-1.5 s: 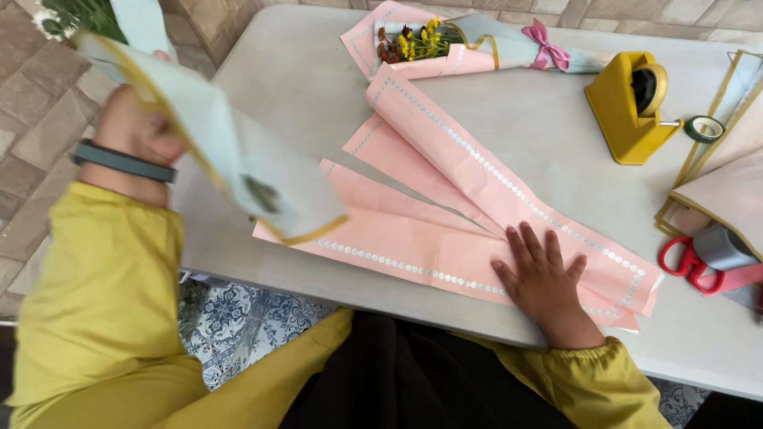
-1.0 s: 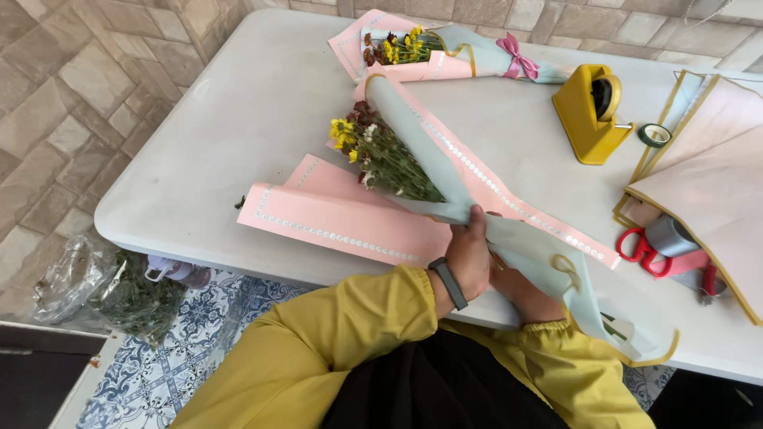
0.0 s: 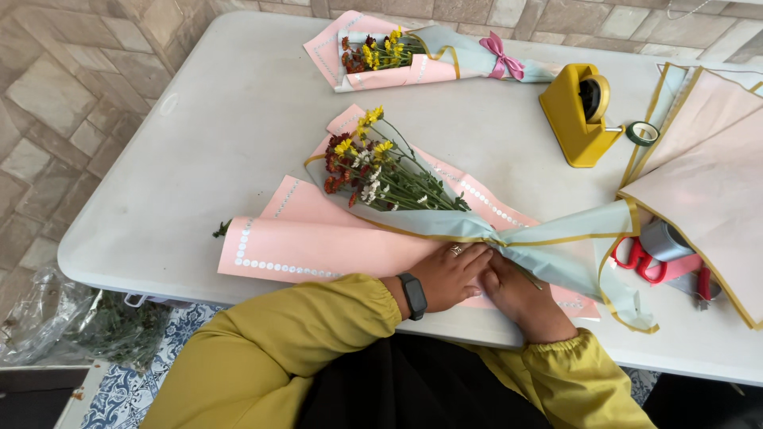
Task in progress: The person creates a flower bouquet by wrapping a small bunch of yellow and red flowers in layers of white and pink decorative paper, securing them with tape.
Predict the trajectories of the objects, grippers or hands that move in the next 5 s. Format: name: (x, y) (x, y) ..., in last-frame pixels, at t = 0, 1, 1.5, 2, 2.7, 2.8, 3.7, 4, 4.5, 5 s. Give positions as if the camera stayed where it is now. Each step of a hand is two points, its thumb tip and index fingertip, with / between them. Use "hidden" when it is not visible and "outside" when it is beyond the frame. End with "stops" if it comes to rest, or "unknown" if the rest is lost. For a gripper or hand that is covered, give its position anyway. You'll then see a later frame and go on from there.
flower bunch in pale blue gold-edged wrap: (447, 209) (447, 209) (447, 209) (447, 209) (447, 209) (447, 209) (447, 209) (453, 200) (472, 223) (470, 205)
thin green flower stem: (520, 272) (520, 272) (495, 243) (487, 240) (523, 259) (528, 265) (498, 149) (508, 159) stops
left hand: (479, 292)/(493, 253) (478, 297)/(474, 246) (475, 297)/(468, 237) (478, 297)/(470, 238) (479, 293)/(481, 234) (479, 293)/(478, 232) (481, 294)/(473, 237) (480, 294)/(472, 238) (482, 286)/(472, 250) (481, 284)/(464, 236)
right hand: (481, 266)/(480, 241) (493, 280)/(481, 239) (505, 268)/(501, 261) (500, 257)/(498, 249) (575, 275)/(551, 264) (590, 273)/(570, 267) (502, 165)/(503, 159) (499, 228)/(500, 214) (525, 242)/(518, 222) (524, 230)/(524, 217)

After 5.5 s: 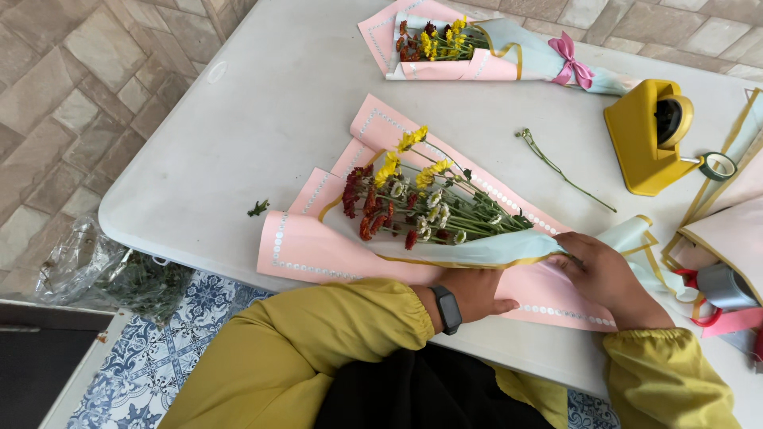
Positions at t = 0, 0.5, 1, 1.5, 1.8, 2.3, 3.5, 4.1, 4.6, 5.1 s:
flower bunch in pale blue gold-edged wrap: (507, 235) (488, 231) (481, 235) (481, 237) (474, 230) (493, 238) (507, 245) stops
pink wrapping sheet with silver dots: (393, 269) (411, 286) (407, 281) (409, 281) (400, 281) (419, 286) (408, 264) (408, 264) (408, 264) (400, 284)
left hand: (515, 304)/(498, 265) (519, 348)/(519, 299) (510, 330)/(519, 281) (516, 317)/(526, 289) (521, 262)/(529, 259) (509, 339)/(527, 304) (333, 192)/(326, 183) (326, 186)/(328, 161) (487, 316)/(507, 303) (551, 345)/(552, 290)
right hand: (557, 258)/(553, 240) (538, 255)/(536, 236) (532, 257)/(526, 237) (531, 258)/(526, 239) (538, 260)/(527, 248) (544, 260)/(535, 239) (555, 266)/(548, 243) (556, 272)/(553, 248) (557, 274)/(553, 258) (562, 272)/(555, 258)

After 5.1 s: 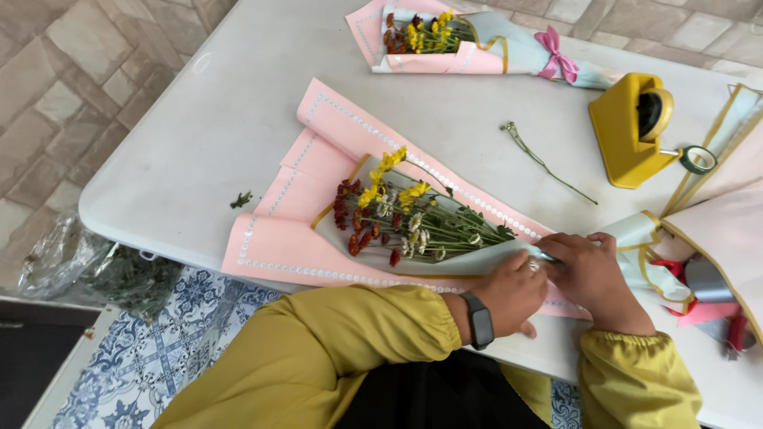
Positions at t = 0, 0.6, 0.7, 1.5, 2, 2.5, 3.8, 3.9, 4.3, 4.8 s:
pink wrapping sheet with silver dots: (381, 274) (407, 280) (408, 278) (400, 277) (370, 269) (354, 269) (375, 269) (376, 271) (370, 274) (363, 261)
left hand: (534, 336)/(536, 281) (532, 336)/(525, 299) (529, 307)/(523, 298) (537, 281)/(544, 259) (537, 275)/(544, 266) (536, 269)/(540, 264) (533, 273)/(547, 252) (534, 278)/(546, 254) (540, 279)/(544, 254) (531, 251)/(546, 244)
right hand: (546, 264)/(539, 250) (540, 266)/(540, 251) (540, 264)/(541, 251) (565, 259)/(551, 244) (538, 234)/(545, 229) (553, 245)/(543, 248) (548, 307)/(544, 290) (547, 307)/(541, 290) (550, 274)/(551, 264) (561, 251)/(556, 239)

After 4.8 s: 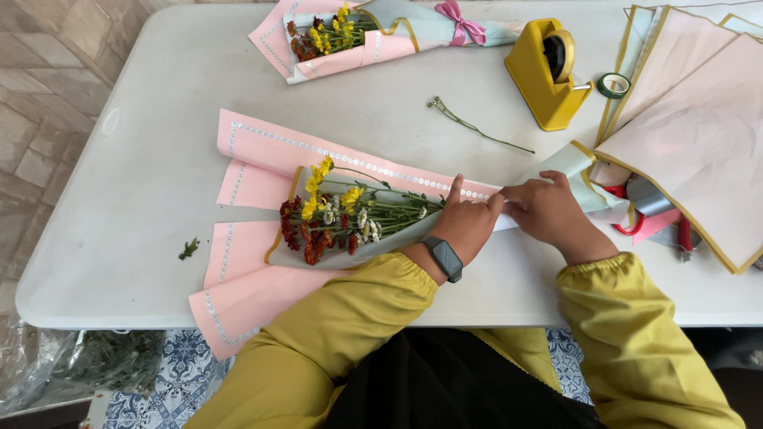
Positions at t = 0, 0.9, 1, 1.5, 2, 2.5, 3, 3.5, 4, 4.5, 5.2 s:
flower bunch in pale blue gold-edged wrap: (429, 217) (430, 212) (429, 210) (431, 213) (426, 215) (426, 216) (424, 214) (425, 215) (424, 212) (423, 211) (417, 203)
pink wrapping sheet with silver dots: (366, 166) (366, 166) (366, 166) (366, 166) (366, 166) (366, 166) (366, 166) (366, 166) (365, 163) (360, 159) (350, 141)
left hand: (478, 217)/(489, 207) (478, 215)/(491, 203) (477, 215)/(491, 203) (484, 220)/(506, 200) (470, 224)/(492, 213) (485, 224)/(491, 227) (476, 222)/(474, 228) (478, 219)/(480, 215) (473, 207)/(481, 188) (470, 203)/(475, 179) (463, 207)/(472, 188)
right hand: (506, 209)/(498, 199) (504, 213)/(504, 202) (504, 212)/(506, 202) (514, 212)/(519, 209) (545, 204)/(540, 208) (501, 226)/(505, 216) (491, 224)/(495, 207) (499, 210)/(486, 193) (480, 196)/(471, 195) (477, 196)/(475, 202) (467, 204)/(468, 208)

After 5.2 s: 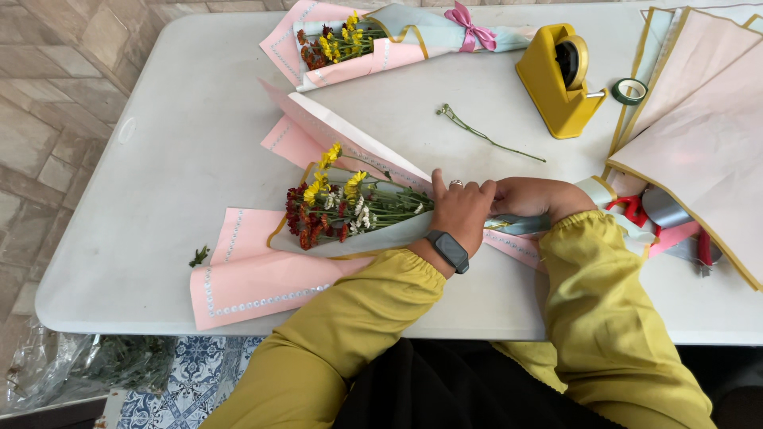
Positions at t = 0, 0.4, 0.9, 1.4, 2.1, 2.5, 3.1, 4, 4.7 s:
pink wrapping sheet with silver dots: (311, 273) (312, 276) (311, 276) (312, 274) (310, 280) (310, 282) (307, 276) (310, 278) (293, 288)
left hand: (474, 215)/(483, 197) (474, 216)/(488, 198) (467, 214)/(477, 197) (478, 241)/(481, 182) (477, 247)/(472, 203) (474, 238)/(476, 204) (469, 237)/(508, 174) (475, 218)/(479, 217) (475, 239)/(473, 210)
right hand: (478, 213)/(479, 216) (479, 226)/(479, 216) (489, 206)/(488, 213) (495, 209)/(489, 213) (508, 246)/(506, 210) (490, 254)/(492, 216) (488, 252)/(500, 217) (487, 254)/(495, 222) (488, 242)/(495, 226)

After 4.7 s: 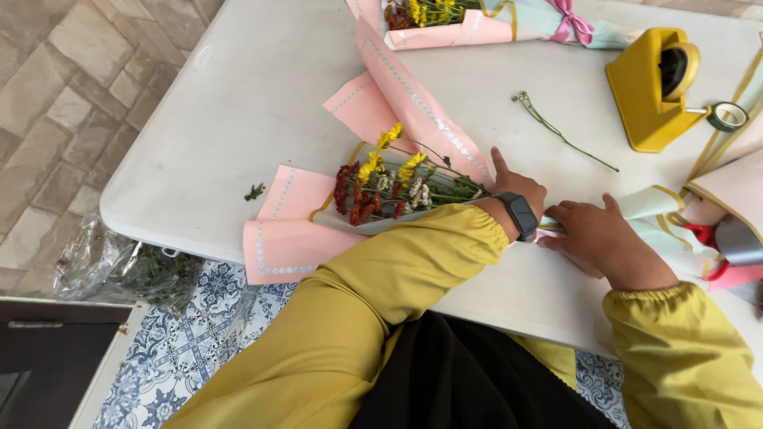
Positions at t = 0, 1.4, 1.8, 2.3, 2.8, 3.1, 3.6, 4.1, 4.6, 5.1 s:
flower bunch in pale blue gold-edged wrap: (473, 194) (478, 192) (501, 186) (521, 217) (543, 232) (540, 233) (541, 229) (540, 229) (504, 211) (502, 213)
pink wrapping sheet with silver dots: (334, 241) (345, 232) (383, 222) (387, 275) (426, 288) (432, 294) (429, 288) (422, 276) (393, 248) (395, 253)
pink wrapping sheet with silver dots: (423, 122) (427, 111) (445, 97) (437, 119) (439, 138) (435, 145) (432, 139) (437, 139) (409, 118) (405, 116)
left hand: (527, 231)/(530, 203) (522, 202)/(528, 196) (526, 315)/(532, 313) (301, 100)/(374, 98) (346, 170)/(338, 167) (300, 162)/(290, 151) (351, 209)/(359, 179) (348, 202)/(357, 177) (315, 169)/(331, 152) (338, 168)/(346, 143)
right hand: (540, 237)/(548, 224) (545, 237)/(545, 220) (560, 229)/(558, 230) (579, 242)/(567, 229) (597, 256)/(588, 234) (593, 254)/(582, 233) (593, 250)/(584, 231) (597, 250)/(589, 245) (562, 236)/(558, 229) (561, 232)/(554, 226)

